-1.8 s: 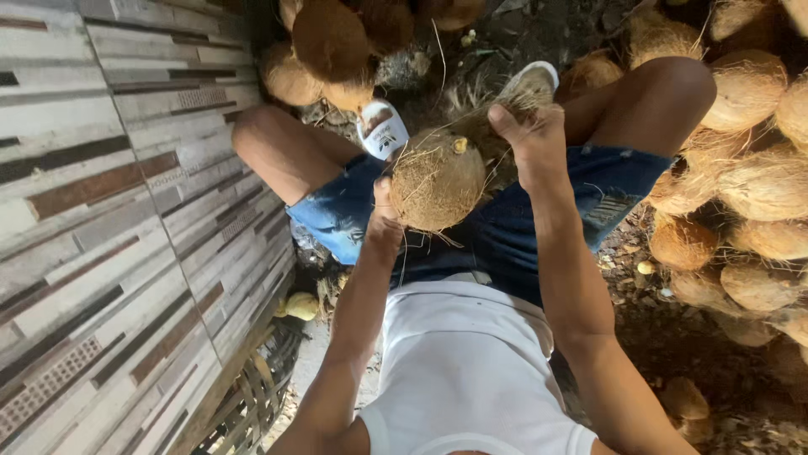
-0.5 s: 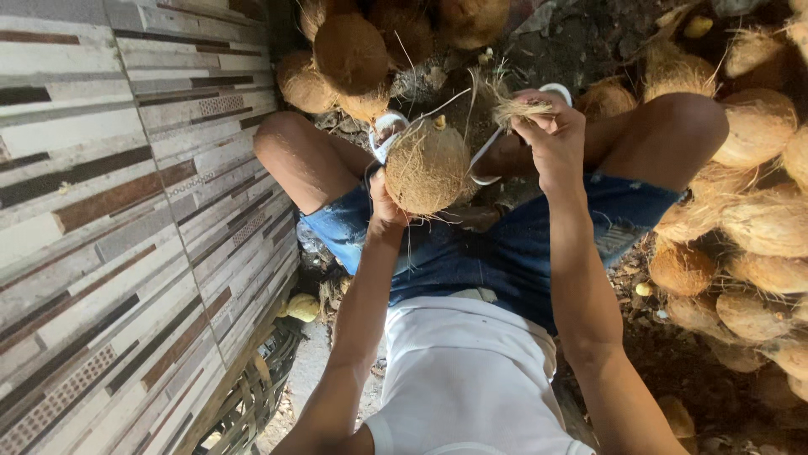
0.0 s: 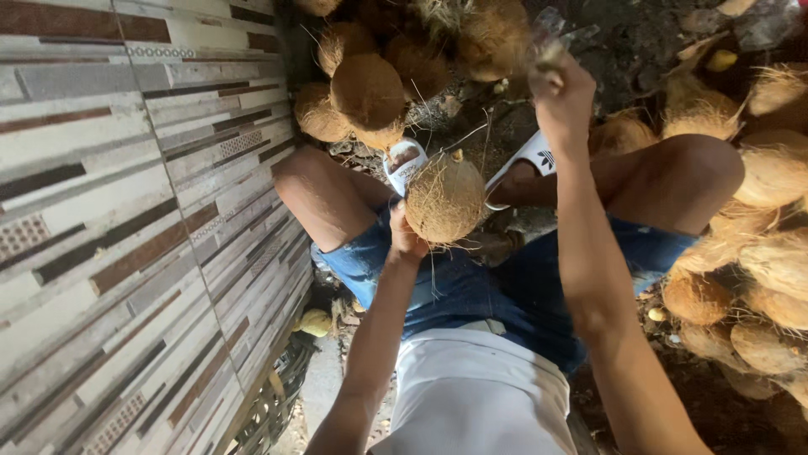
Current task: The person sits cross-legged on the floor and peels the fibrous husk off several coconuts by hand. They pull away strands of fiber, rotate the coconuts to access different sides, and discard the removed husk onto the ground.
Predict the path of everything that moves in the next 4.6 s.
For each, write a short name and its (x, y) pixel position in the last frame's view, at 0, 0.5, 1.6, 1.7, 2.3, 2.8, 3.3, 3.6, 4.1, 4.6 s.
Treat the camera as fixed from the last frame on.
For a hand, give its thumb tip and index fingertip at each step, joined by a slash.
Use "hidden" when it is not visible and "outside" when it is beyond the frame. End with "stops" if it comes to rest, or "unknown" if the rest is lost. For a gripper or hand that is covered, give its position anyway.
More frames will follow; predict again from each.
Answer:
smooth peeled coconut with small sprout: (444, 198) (451, 200) (443, 193) (443, 193) (447, 174) (421, 169) (357, 171) (385, 177) (467, 91) outside
tuft of pale husk fiber: (548, 56) outside (436, 8) stops
left hand: (407, 205)/(433, 187) (409, 200)/(437, 187) (403, 198)/(424, 179) (406, 199)/(423, 184) (449, 186)/(412, 145) (440, 180)/(391, 144) (383, 139)/(344, 146) (405, 152)/(363, 167) (448, 110)/(424, 89) (470, 183)/(453, 166)
right hand: (532, 76)/(528, 74) (463, 4)/outside (431, 38)/outside (449, 33)/outside (449, 174)/(459, 142) (440, 167)/(440, 139) (436, 163)/(430, 161) (409, 152)/(413, 146) (466, 89)/(489, 82) outside

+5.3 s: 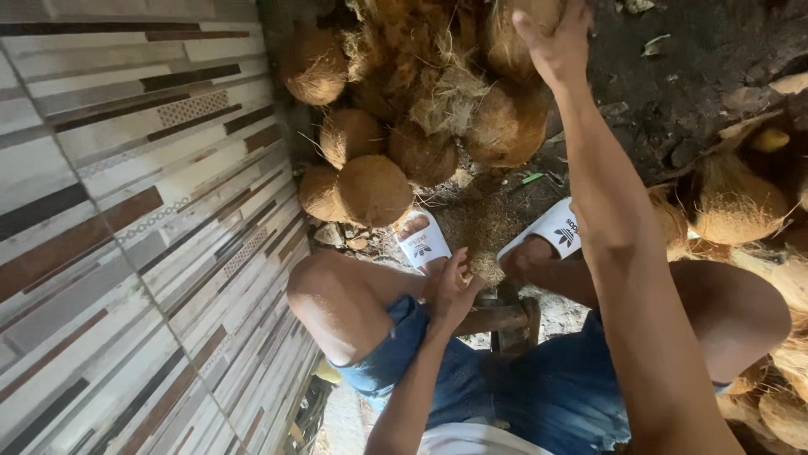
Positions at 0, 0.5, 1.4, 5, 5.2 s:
left hand: (483, 278)/(467, 254) (481, 292)/(466, 262) (512, 354)/(490, 301) outside outside
right hand: (512, 18)/outside (572, 63)/(600, 31) (559, 334)/(569, 301) outside outside

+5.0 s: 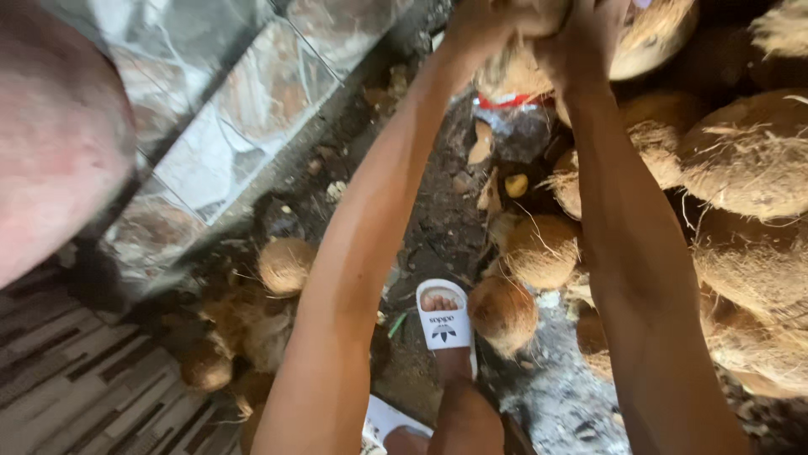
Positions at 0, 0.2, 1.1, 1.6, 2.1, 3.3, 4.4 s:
hairy coconut with fibrous top: (537, 18) (545, 33) (457, 423) outside outside outside outside
left hand: (548, 25)/outside (553, 46)/(523, 7) (341, 420)/(327, 342) outside outside outside outside
right hand: (525, 42)/outside (511, 54)/outside (473, 448)/(514, 375) outside outside outside outside

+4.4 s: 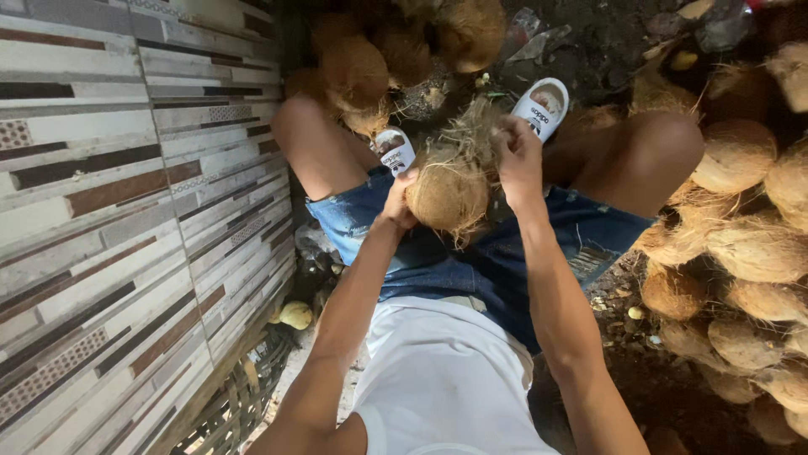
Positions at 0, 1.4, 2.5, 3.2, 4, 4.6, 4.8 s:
left hand: (420, 170)/(436, 160) (431, 170)/(450, 165) (411, 158)/(424, 152) (430, 179)/(432, 171) (426, 196)/(418, 175) (415, 171)/(422, 165) (424, 170)/(429, 162)
right hand: (499, 134)/(493, 128) (501, 146)/(489, 154) (531, 144)/(511, 157) (475, 173)/(465, 169) (488, 159)/(485, 169) (523, 146)/(509, 156) (534, 145)/(521, 152)

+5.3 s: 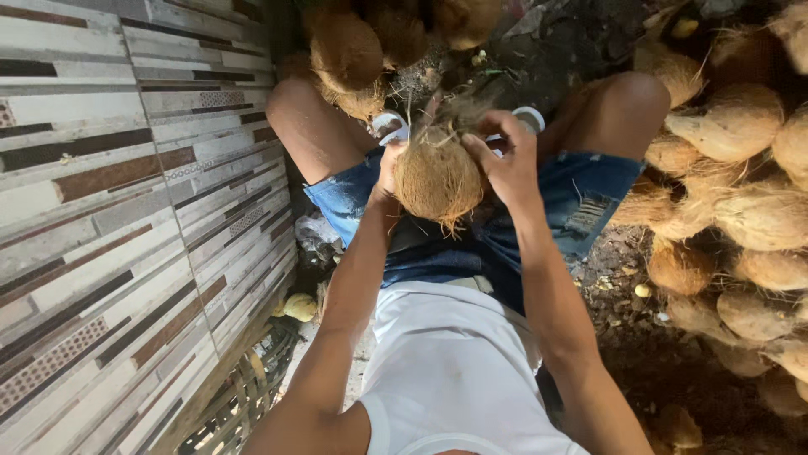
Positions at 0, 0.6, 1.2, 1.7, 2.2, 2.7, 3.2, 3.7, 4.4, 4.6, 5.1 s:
hairy coconut with fibrous top: (438, 176) (454, 162) (477, 169) (479, 139) (464, 135) (473, 172) (467, 178) (462, 181) (464, 193) stops
bunch of loose husk strands: hidden hidden hidden hidden hidden hidden (494, 113) (488, 112) (467, 134) (484, 129) (562, 116)
left hand: (421, 148)/(427, 151) (458, 184)/(444, 110) (386, 135)/(413, 68) (470, 151)/(448, 107) (475, 180)/(434, 91) (458, 205)/(443, 114) (436, 204)/(446, 124) (448, 205)/(437, 128) (438, 215)/(437, 142) (444, 216)/(442, 141) (448, 221)/(448, 148)
right hand: (469, 133)/(476, 128) (483, 133)/(489, 110) (499, 181)/(496, 118) (476, 163)/(518, 96) (496, 163)/(505, 119) (490, 131)/(490, 124) (543, 102)/(532, 108) (528, 118)/(525, 119) (498, 130)/(492, 137) (521, 116)/(513, 124) (605, 105)/(601, 104)

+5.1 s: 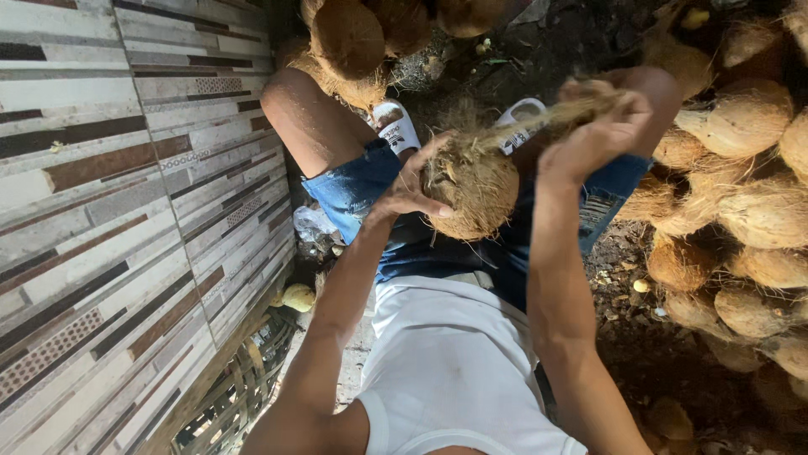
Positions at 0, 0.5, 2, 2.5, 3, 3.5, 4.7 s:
hairy coconut with fibrous top: (470, 190) (455, 173) (467, 176) stops
bunch of loose husk strands: (568, 111) (469, 122) (475, 118) (481, 112) (517, 105) (474, 104) (472, 106)
left hand: (449, 216)/(450, 142) (440, 204)/(425, 119) (469, 206)/(448, 125) (469, 209)/(451, 129) (469, 204)/(452, 125) (452, 197)/(433, 123) (467, 201)/(447, 125)
right hand: (612, 101)/(609, 99) (484, 152)/(483, 127) (475, 151)/(491, 145) (490, 135)/(500, 149) (560, 116)/(550, 112) (506, 136)/(511, 136) (484, 134)/(488, 142)

